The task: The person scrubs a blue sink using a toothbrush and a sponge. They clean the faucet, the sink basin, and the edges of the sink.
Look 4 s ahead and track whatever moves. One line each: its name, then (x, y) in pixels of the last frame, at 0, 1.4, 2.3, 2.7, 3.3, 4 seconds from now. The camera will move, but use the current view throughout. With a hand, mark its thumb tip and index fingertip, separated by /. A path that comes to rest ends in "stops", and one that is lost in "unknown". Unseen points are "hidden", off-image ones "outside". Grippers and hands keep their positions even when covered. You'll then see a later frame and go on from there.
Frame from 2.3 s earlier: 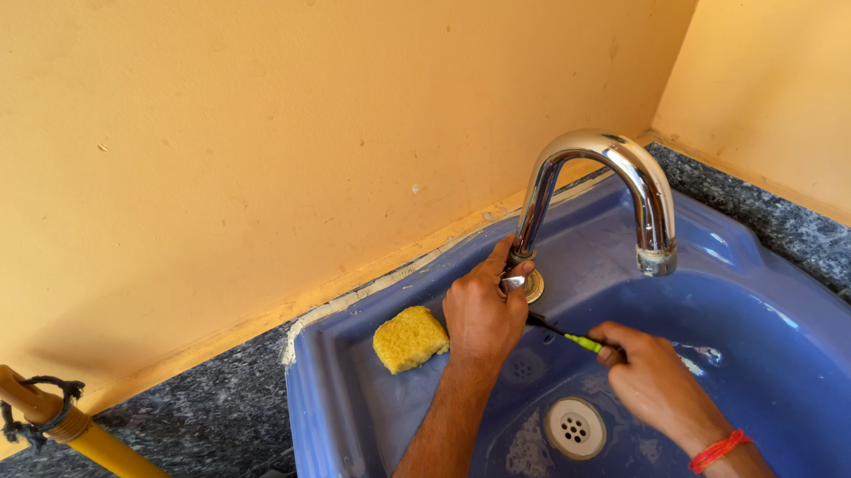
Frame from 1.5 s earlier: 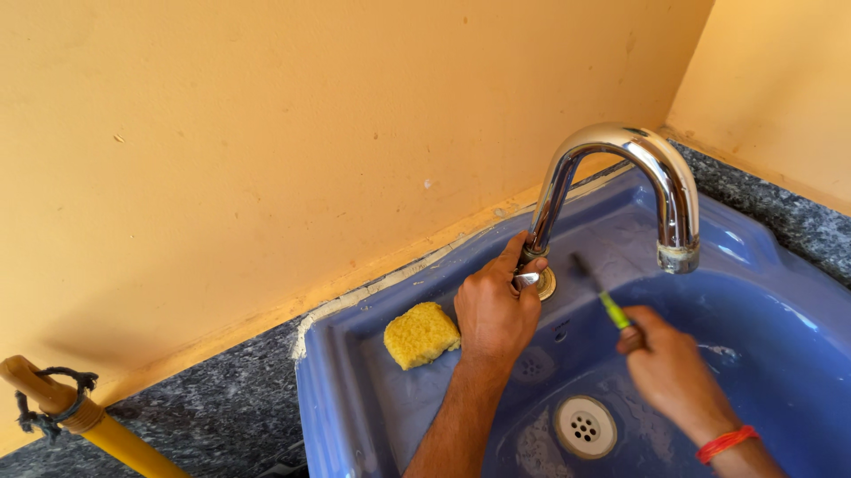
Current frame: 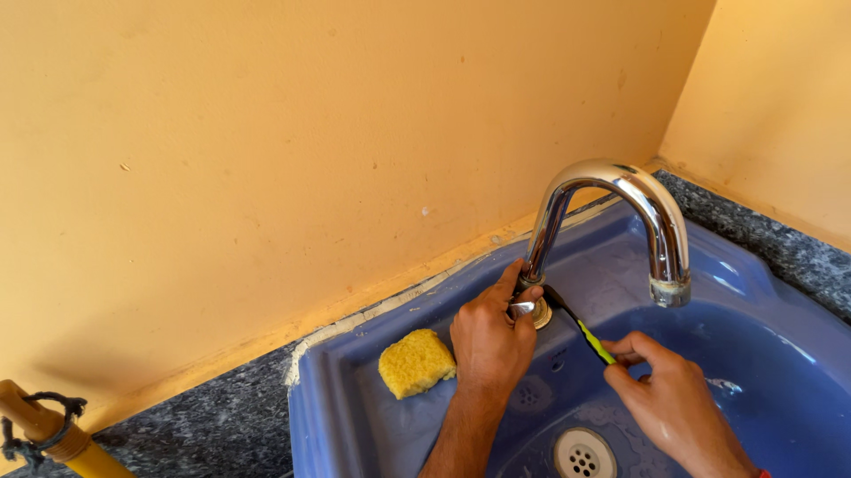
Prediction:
green and black toothbrush: (598, 348) (607, 315) (602, 336) (601, 332) (637, 320) (620, 321)
left hand: (521, 303)/(518, 260) (527, 305)/(519, 263) (539, 293)/(517, 262) stops
right hand: (605, 367)/(612, 353) (613, 355)/(616, 320) (619, 359)/(617, 337) (616, 356)/(612, 336) (645, 337)/(647, 317) (641, 346)/(639, 326)

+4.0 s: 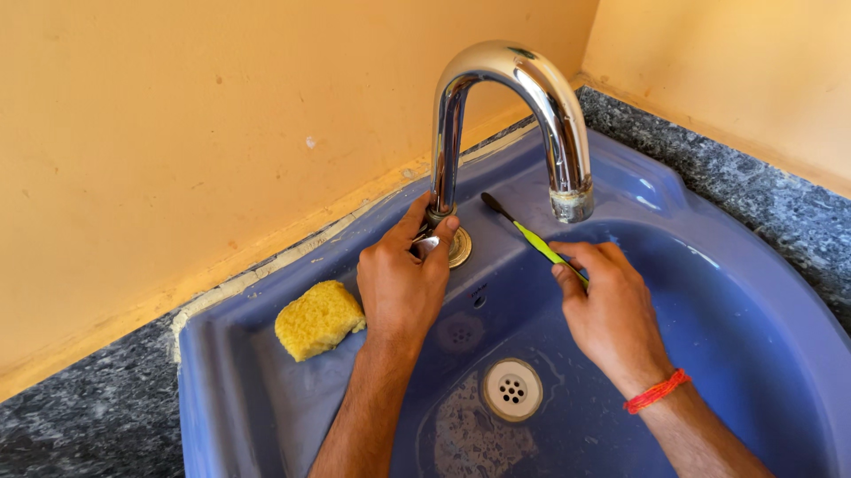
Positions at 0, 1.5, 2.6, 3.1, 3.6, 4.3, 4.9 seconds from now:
green and black toothbrush: (539, 244) (538, 289) (494, 306) (492, 295) (496, 303) (547, 276) (555, 302)
right hand: (559, 267)/(557, 247) (561, 303)/(564, 300) (498, 316)/(507, 306) (494, 308)/(503, 290) (497, 314)/(502, 306) (557, 286)/(573, 290) (561, 318)/(553, 312)

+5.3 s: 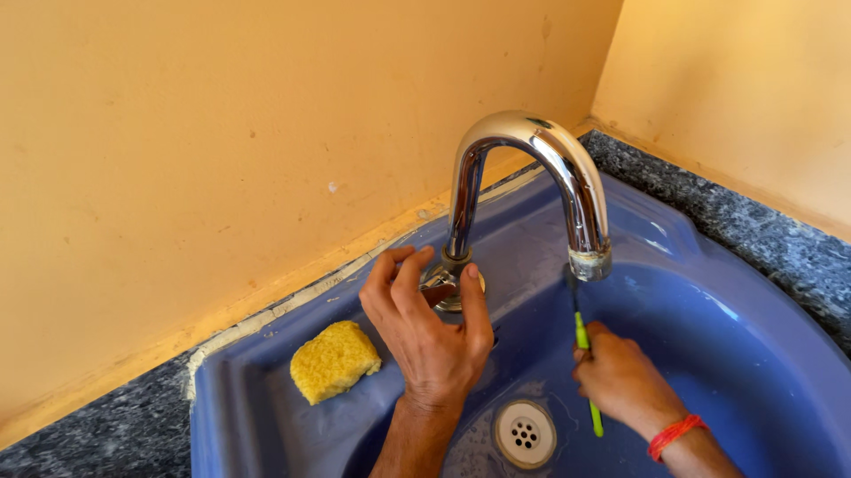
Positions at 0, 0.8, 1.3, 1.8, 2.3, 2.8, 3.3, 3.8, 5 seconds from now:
green and black toothbrush: (584, 345) (619, 311) (629, 300) (596, 321) (596, 314) (609, 328) (593, 333) (612, 347) (626, 321)
left hand: (470, 271)/(425, 247) (571, 333)/(559, 282) (565, 337)/(559, 290) (566, 339)/(562, 291) (567, 340)/(561, 291) (565, 342)/(561, 292) (564, 339)/(557, 289) (564, 340)/(558, 291) (551, 325)/(562, 290)
right hand: (579, 355)/(579, 357) (617, 316)/(623, 323) (625, 303)/(638, 297) (599, 323)/(601, 321) (599, 322)/(595, 330) (608, 317)/(604, 323) (594, 324)/(583, 328) (607, 333)/(608, 339) (606, 324)/(597, 318)

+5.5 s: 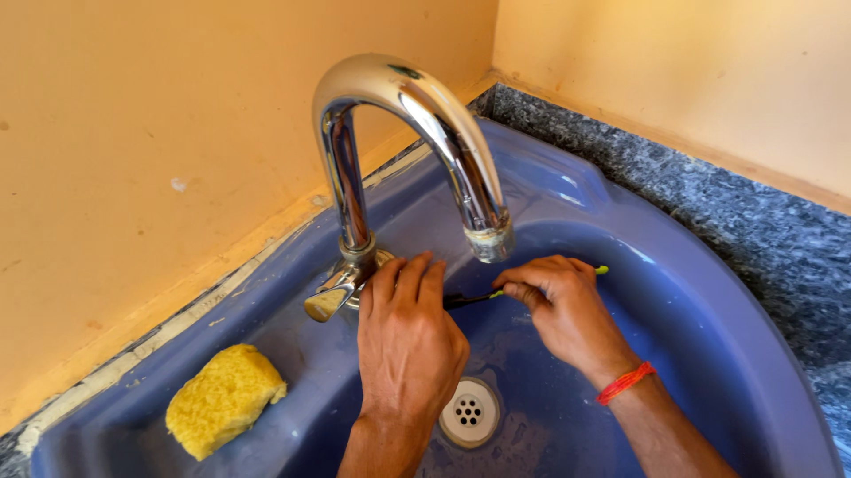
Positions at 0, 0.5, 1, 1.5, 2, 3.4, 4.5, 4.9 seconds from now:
green and black toothbrush: (519, 288) (507, 298) (491, 308) (476, 316) (468, 334) (438, 327) (458, 339) (457, 310)
left hand: (434, 309)/(436, 264) (420, 281)/(432, 250) (404, 283)/(418, 252) (404, 289)/(422, 259) (413, 294)/(428, 262) (328, 344)/(327, 351) (343, 347)/(342, 349) (342, 345)/(340, 349)
right hand: (505, 288)/(499, 282) (502, 291)/(495, 292) (490, 305)/(483, 303) (469, 315)/(463, 313) (461, 336)/(459, 333) (426, 345)/(422, 335) (443, 367)/(443, 350) (439, 333)/(441, 316)

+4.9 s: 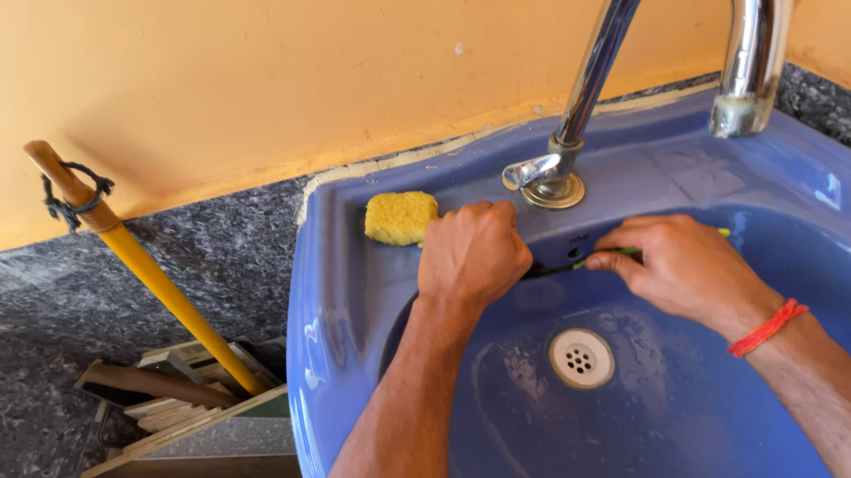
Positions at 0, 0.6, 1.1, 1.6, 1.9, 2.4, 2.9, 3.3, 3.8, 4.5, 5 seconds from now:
green and black toothbrush: (614, 255) (630, 247) (652, 238) (646, 240) (642, 267) (644, 282) (650, 284) (641, 263) (606, 267) (577, 297) (561, 293)
left hand: (506, 227)/(501, 232) (513, 235)/(507, 229) (517, 236)/(511, 231) (522, 235)/(514, 231) (520, 233)/(515, 227) (526, 220)/(522, 212) (534, 216)/(526, 221) (535, 220)/(528, 224) (535, 221)/(528, 226) (535, 220)/(532, 217) (534, 222)/(532, 214)
right hand: (589, 265)/(595, 257) (596, 262)/(600, 253) (612, 245)/(622, 244) (614, 244)/(621, 240) (614, 276)/(623, 274) (622, 289)/(631, 283) (629, 291)/(637, 285) (618, 272)/(623, 266) (588, 273)/(590, 269) (570, 306)/(567, 302) (555, 300)/(560, 293)

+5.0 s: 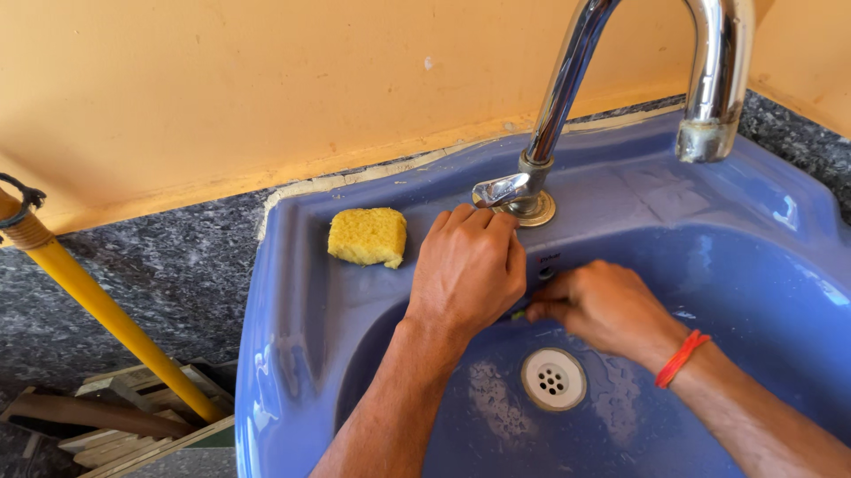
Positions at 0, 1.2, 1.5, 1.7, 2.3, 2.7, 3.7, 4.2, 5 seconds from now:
green and black toothbrush: (539, 309) (563, 345) (586, 369) (579, 358) (588, 389) (603, 359) (550, 351) (530, 344) (506, 334)
right hand: (533, 317)/(537, 309) (556, 339)/(573, 355) (576, 364)/(602, 383) (563, 356)/(590, 370) (578, 383)/(598, 394) (599, 357)/(625, 365) (543, 355)/(549, 359) (530, 340)/(549, 350) (486, 346)/(503, 338)

